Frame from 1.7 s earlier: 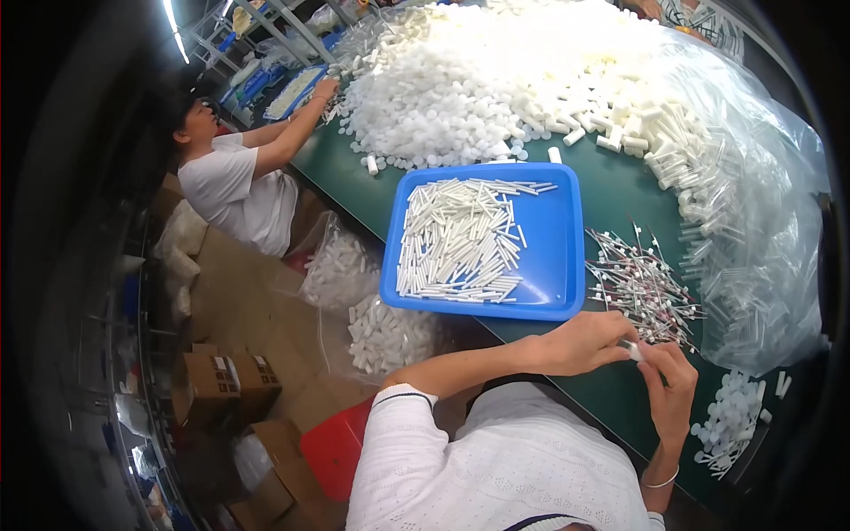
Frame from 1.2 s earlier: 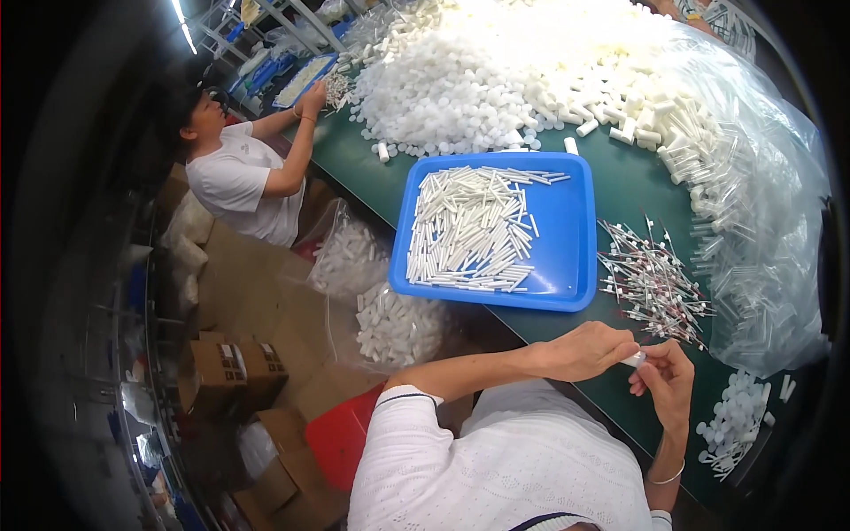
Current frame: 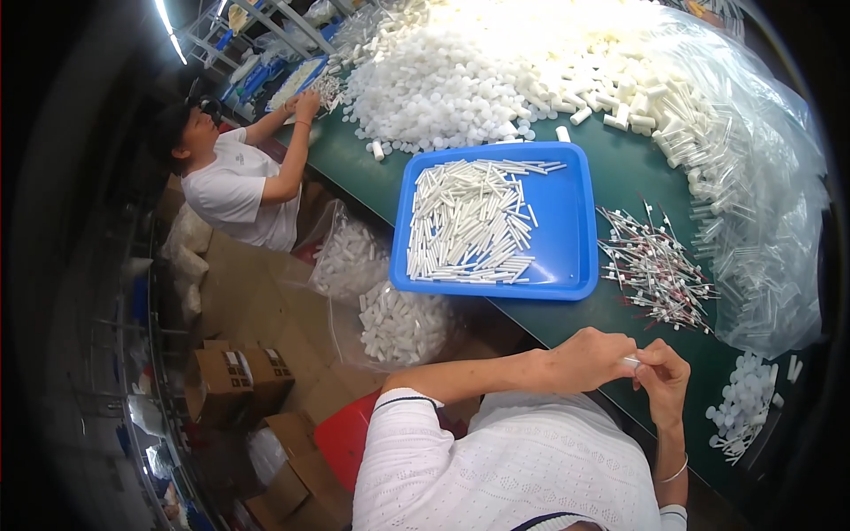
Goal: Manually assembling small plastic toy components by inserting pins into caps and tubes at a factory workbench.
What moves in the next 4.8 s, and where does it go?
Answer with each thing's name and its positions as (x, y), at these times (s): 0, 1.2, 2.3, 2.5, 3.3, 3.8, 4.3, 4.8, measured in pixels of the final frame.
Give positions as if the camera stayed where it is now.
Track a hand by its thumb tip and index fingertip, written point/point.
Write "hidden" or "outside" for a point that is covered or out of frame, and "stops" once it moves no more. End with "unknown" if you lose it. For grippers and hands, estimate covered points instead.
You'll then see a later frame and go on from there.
red-wired pin with white collar: hidden hidden hidden (635, 277) (642, 316) (638, 327) (629, 339) (621, 338)
translucent round cap: hidden hidden hidden hidden hidden (623, 321) (600, 307) (614, 331)
left hand: (634, 375)/(629, 360) (645, 340)/(653, 371) (496, 357)/(504, 352) (610, 288)/(616, 277) (522, 132)/(513, 130) (615, 311)/(627, 301) (593, 305)/(608, 292) (609, 339)/(618, 318)
right hand: (635, 367)/(636, 359) (632, 378)/(662, 340) (619, 280)/(626, 274) (640, 282)/(643, 279) (647, 319)/(640, 317) (640, 329)/(627, 331) (630, 346)/(633, 356) (622, 342)/(625, 341)

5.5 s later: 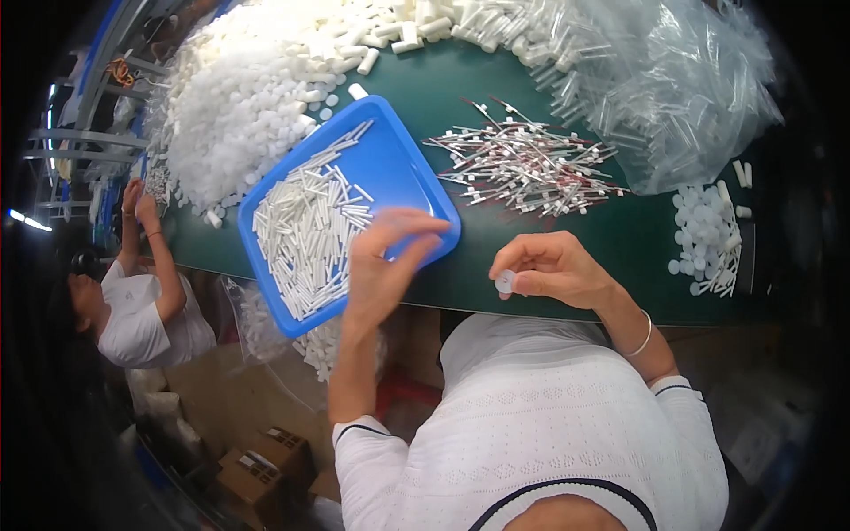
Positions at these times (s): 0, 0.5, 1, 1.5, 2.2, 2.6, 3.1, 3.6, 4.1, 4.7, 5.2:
red-wired pin with white collar: (511, 283) (535, 210) (524, 223) (502, 230) hidden hidden hidden hidden hidden hidden hidden
translucent round cap: (505, 281) (540, 201) (533, 212) (507, 224) (573, 167) (589, 188) (548, 195) (528, 213) hidden hidden hidden
thin white sleeve: hidden (441, 196) (486, 227) (489, 235) (549, 169) (565, 190) (520, 207) (499, 226) hidden hidden hidden
white foam cylinder: hidden hidden hidden hidden (529, 57) (509, 77) (549, 221) (518, 227) (510, 208) (560, 222) (551, 209)
left hand: (428, 246)/(433, 221) (436, 208)/(430, 195) (480, 238)/(481, 220) (465, 213)/(473, 193) (424, 108)/(422, 104) (502, 84)/(484, 73) (515, 217)/(528, 220) (492, 240)/(489, 215) (471, 159)/(474, 158) (520, 69)/(508, 57) (503, 228)/(513, 205)
right hand: (509, 281)/(495, 276) (548, 205)/(534, 184) (539, 220)/(525, 195) (507, 228)/(504, 222) (581, 171)/(569, 159) (595, 191)/(585, 179) (561, 198)/(542, 189) (535, 215)/(523, 207) (521, 232)/(521, 213) (556, 229)/(555, 211) (549, 219)/(537, 201)

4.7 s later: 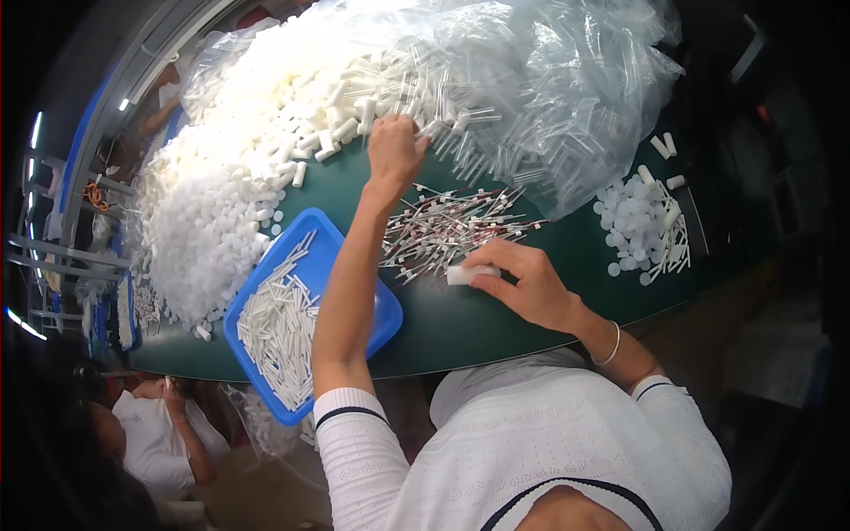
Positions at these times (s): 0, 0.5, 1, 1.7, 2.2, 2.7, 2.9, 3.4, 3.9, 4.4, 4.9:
translucent round cap: hidden hidden (474, 291) (461, 319) (462, 323) (466, 312) (450, 306) (420, 356) hidden hidden hidden
white foam cylinder: (462, 275) (452, 267) (447, 300) (448, 322) (456, 324) (463, 332) (457, 328) (425, 375) hidden hidden hidden
clear plastic tube: hidden (433, 284) (438, 309) (448, 329) (455, 330) (462, 336) (457, 330) (430, 376) hidden hidden hidden
left hand: (427, 141)/(414, 134) (435, 290)/(442, 268) (441, 317)/(440, 299) (459, 324)/(453, 321) (464, 332)/(451, 326) (451, 316)/(477, 353) (435, 309)/(473, 337) (415, 365)/(440, 353) (357, 433)/(356, 428) (391, 194)/(391, 189) (377, 195)/(377, 192)
right hand: (479, 278)/(473, 263) (471, 271)/(456, 260) (466, 307)/(451, 284) (471, 323)/(456, 313) (470, 328)/(457, 318) (479, 319)/(468, 298) (478, 362)/(455, 305) (464, 363)/(428, 327) (430, 186)/(429, 177) (438, 182)/(444, 182) (418, 190)/(418, 188)

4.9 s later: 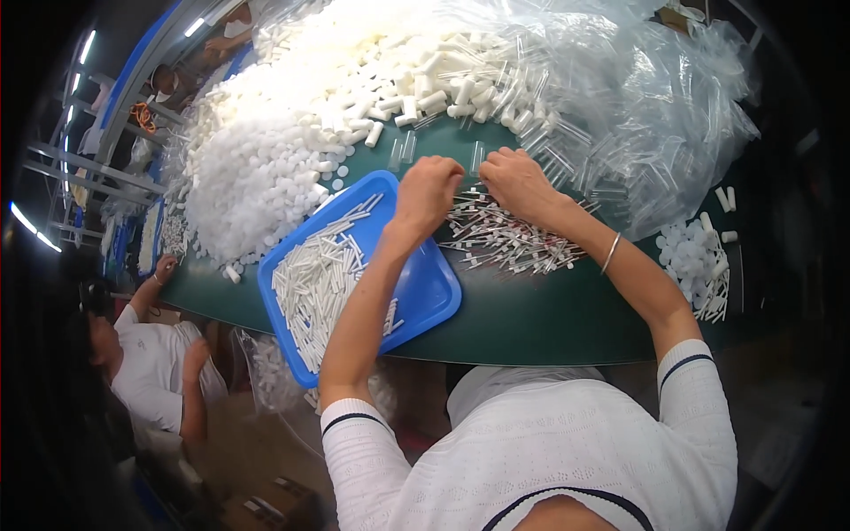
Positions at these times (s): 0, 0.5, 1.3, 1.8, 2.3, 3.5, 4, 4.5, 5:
red-wired pin with white collar: hidden (559, 229) (520, 302) (508, 305) (511, 322) (519, 266) (500, 281) (510, 266) (520, 276)
translucent round cap: hidden hidden (485, 293) (498, 304) (507, 320) (526, 257) (506, 276) (515, 258) (524, 269)
thin white sleeve: hidden hidden hidden hidden hidden (484, 276) (489, 286) (489, 272) (500, 285)
left hand: (448, 177)/(448, 173) (345, 168)/(337, 165) (474, 296)/(484, 273) (497, 312)/(495, 291) (436, 283)/(440, 260) (481, 288)/(482, 273) (482, 290)/(488, 270) (369, 147)/(359, 150) (373, 142)/(356, 142)
right hand: (491, 181)/(491, 178) (559, 237)/(547, 216) (526, 306)/(528, 307) (509, 311)/(510, 304) (509, 324)/(500, 321) (535, 265)/(519, 242) (504, 287)/(500, 280) (521, 270)/(512, 247) (530, 271)/(519, 260)

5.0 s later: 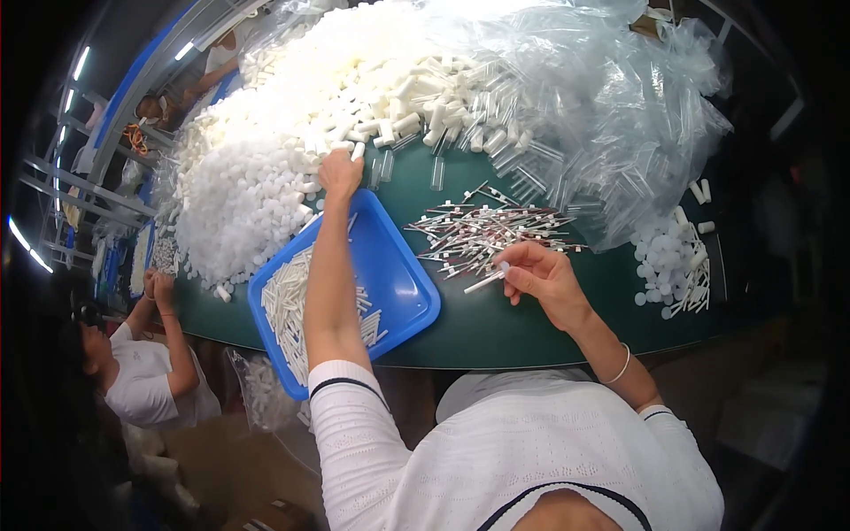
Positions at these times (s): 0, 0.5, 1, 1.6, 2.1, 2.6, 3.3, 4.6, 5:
translucent round cap: (503, 267) (499, 250) (494, 264) hidden hidden hidden (492, 306) (490, 293) (432, 359)
thin white sleeve: (481, 283) (475, 259) (472, 274) hidden hidden hidden hidden hidden hidden
white foam cylinder: hidden (476, 274) (473, 274) (492, 259) (507, 267) (490, 292) (486, 309) (494, 315) (434, 377)
clear plastic tube: (438, 173) (438, 173) (438, 173) (440, 172) (479, 279) (469, 301) (484, 311) (494, 316) (434, 377)
left hand: (361, 156)/(346, 156) (472, 285)/(462, 269) (458, 283)/(458, 266) (441, 159)/(430, 158) (487, 289)/(494, 263) (481, 310)/(482, 286) (484, 305)/(481, 312) (474, 295)/(506, 323) (421, 366)/(441, 348)
right hand: (508, 268)/(498, 259) (512, 247)/(493, 243) (499, 268)/(488, 260) (506, 270)/(504, 248) (522, 272)/(513, 254) (507, 295)/(500, 283) (498, 307)/(495, 301) (500, 338)/(499, 289) (492, 344)/(478, 308)

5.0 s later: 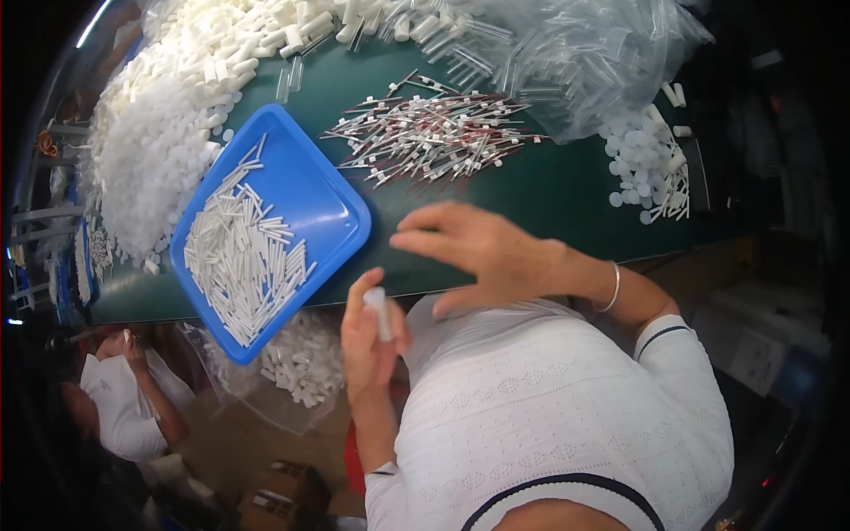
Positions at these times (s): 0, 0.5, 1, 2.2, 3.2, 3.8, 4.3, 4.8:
red-wired pin with white collar: hidden hidden hidden (439, 202) (438, 214) (441, 206) (453, 219) (455, 221)
translucent round cap: hidden hidden hidden (370, 180) (404, 211) (419, 216) (400, 211) (402, 214)
left hand: (363, 308)/(383, 281) (341, 313)/(342, 307) (425, 180)/(427, 179) (353, 169)/(352, 167) (395, 215)/(394, 184) (412, 223)/(413, 198) (371, 214)/(387, 192) (384, 215)/(385, 184)
right hand: (443, 270)/(418, 228) (472, 158)/(469, 152) (473, 153)/(468, 118) (450, 203)/(459, 206) (446, 216)/(458, 218) (448, 202)/(455, 222) (456, 225)/(464, 234) (457, 225)/(470, 228)

